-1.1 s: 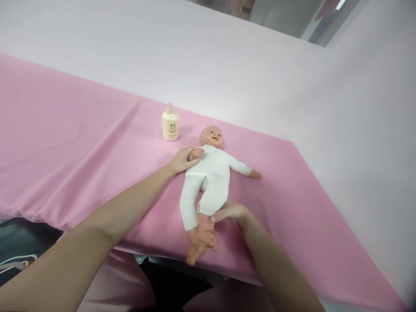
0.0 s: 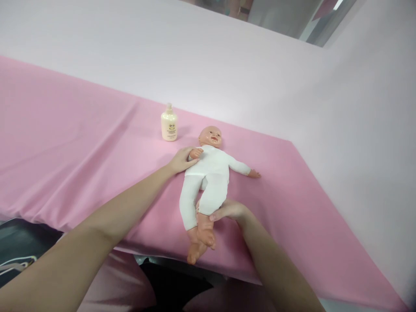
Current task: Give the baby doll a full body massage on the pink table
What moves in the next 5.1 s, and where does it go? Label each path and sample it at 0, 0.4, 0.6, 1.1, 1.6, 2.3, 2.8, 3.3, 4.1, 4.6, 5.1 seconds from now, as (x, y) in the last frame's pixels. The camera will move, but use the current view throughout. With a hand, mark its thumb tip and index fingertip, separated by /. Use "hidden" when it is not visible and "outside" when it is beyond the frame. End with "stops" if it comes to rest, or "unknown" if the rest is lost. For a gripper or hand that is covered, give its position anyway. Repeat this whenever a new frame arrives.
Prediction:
right hand: (207, 220)/(196, 210) (207, 220)/(198, 211) (207, 218)/(199, 208) (224, 184)/(209, 192) (223, 173)/(214, 181) (210, 214)/(203, 212) (210, 211)/(201, 209) (218, 183)/(206, 194) (206, 205)/(200, 202) (206, 206)/(200, 201) (207, 200)/(201, 198)

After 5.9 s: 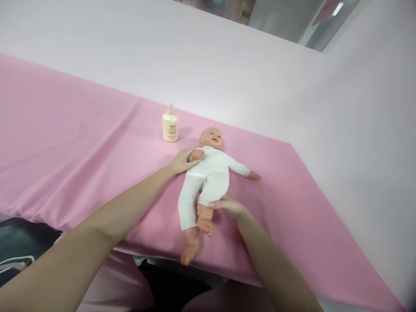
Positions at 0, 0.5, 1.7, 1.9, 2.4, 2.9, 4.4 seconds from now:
right hand: (208, 205)/(200, 201) (203, 208)/(197, 202) (202, 211)/(194, 205) (202, 212)/(194, 204) (204, 212)/(191, 203) (201, 213)/(191, 202) (198, 212)/(190, 203)

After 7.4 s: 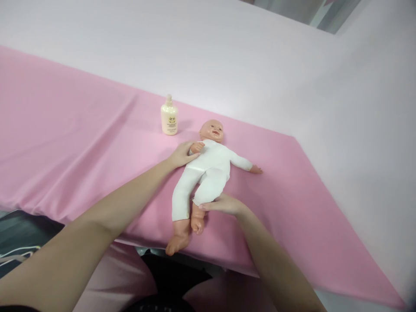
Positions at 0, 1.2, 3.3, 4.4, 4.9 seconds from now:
left hand: (201, 153)/(201, 145) (201, 153)/(201, 145) (194, 142)/(191, 140) (174, 130)/(180, 126) (194, 141)/(190, 139)
right hand: (195, 208)/(191, 198) (195, 208)/(192, 205) (237, 169)/(219, 183) (244, 160)/(230, 170) unknown

